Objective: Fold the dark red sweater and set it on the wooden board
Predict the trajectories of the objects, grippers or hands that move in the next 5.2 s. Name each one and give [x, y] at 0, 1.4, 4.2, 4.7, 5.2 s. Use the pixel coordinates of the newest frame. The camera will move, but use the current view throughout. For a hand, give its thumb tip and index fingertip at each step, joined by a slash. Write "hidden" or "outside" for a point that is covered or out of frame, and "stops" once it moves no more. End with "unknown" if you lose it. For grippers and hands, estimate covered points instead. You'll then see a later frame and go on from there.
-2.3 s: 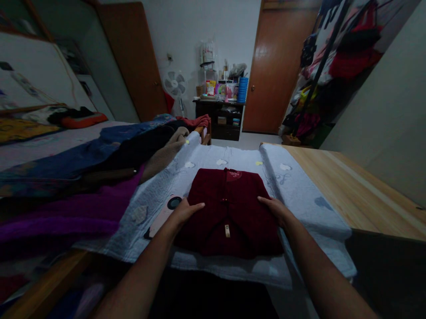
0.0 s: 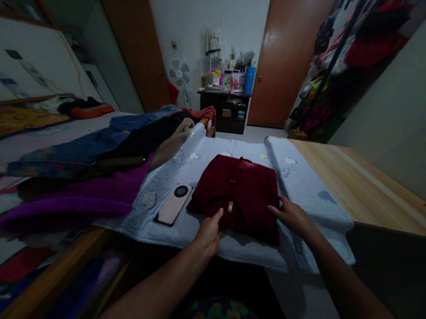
dark red sweater: [236, 197] [236, 198] [239, 187] [238, 187] [237, 181]
left hand: [224, 209]/[226, 208] [228, 211]/[228, 208] [218, 181]/[216, 181] [214, 177]/[218, 178] [212, 172]/[216, 173]
right hand: [268, 205]/[272, 198] [243, 164]/[247, 165] unknown

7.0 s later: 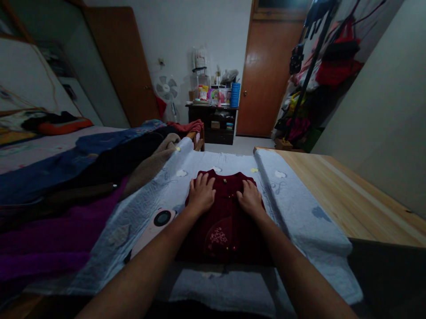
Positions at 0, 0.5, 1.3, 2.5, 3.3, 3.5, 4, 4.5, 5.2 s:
left hand: [214, 192]/[213, 179] [227, 201]/[221, 188] unknown
right hand: [240, 193]/[244, 182] [229, 195]/[233, 187] [230, 183]/[235, 177] [223, 203]/[227, 192] [219, 204]/[224, 191] [219, 204]/[224, 191] [219, 204]/[225, 191] [228, 203]/[230, 189] [257, 205]/[260, 204]

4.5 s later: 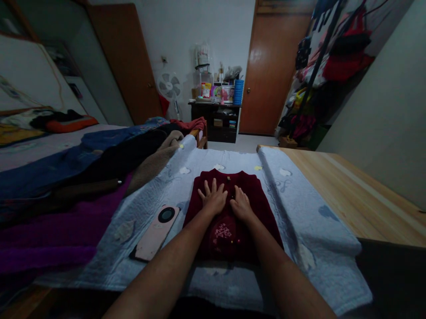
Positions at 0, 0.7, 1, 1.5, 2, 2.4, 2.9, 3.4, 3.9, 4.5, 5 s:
left hand: [227, 192]/[224, 184] [235, 199]/[224, 184] [235, 198]/[224, 185] [245, 205]/[240, 190] [246, 207]/[240, 191] [246, 207]/[239, 190] [235, 200]/[232, 187] [230, 190]/[218, 179] [232, 190]/[228, 178] [232, 189]/[232, 180] [232, 189]/[233, 180]
right hand: [232, 200]/[234, 186] [261, 203]/[264, 202] [257, 201]/[262, 200] [258, 197]/[254, 201] [255, 190]/[253, 191] [256, 191]/[259, 182] [239, 187]/[242, 180] stops

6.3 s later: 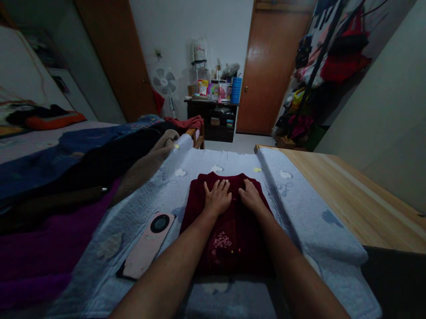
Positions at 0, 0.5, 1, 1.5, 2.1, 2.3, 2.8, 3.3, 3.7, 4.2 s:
left hand: [230, 193]/[231, 182] [218, 187]/[211, 175] [220, 184]/[211, 173] [205, 195]/[194, 180] [196, 199]/[196, 187] [217, 203]/[218, 194] [235, 215]/[229, 199] [236, 215]/[229, 198] [236, 213]/[232, 195] [249, 220]/[244, 206]
right hand: [241, 190]/[243, 180] [234, 199]/[238, 189] [233, 200]/[238, 189] [233, 199]/[238, 189] [234, 200]/[239, 189] [234, 200]/[239, 189] [239, 199]/[245, 187] [265, 215]/[267, 216] [262, 211]/[260, 208] [264, 208]/[265, 203]

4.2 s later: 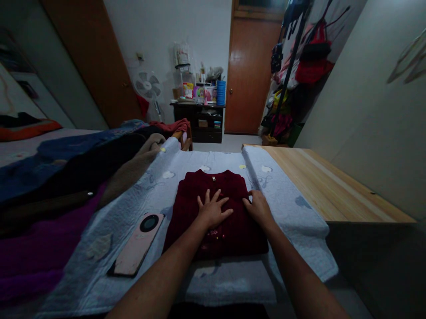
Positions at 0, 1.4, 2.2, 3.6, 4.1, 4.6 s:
left hand: [233, 211]/[229, 199] [225, 205]/[220, 190] stops
right hand: [246, 199]/[247, 195] [229, 198]/[234, 186] [230, 198]/[234, 186] [230, 198]/[234, 186] [229, 199]/[234, 186] [230, 193]/[235, 182]

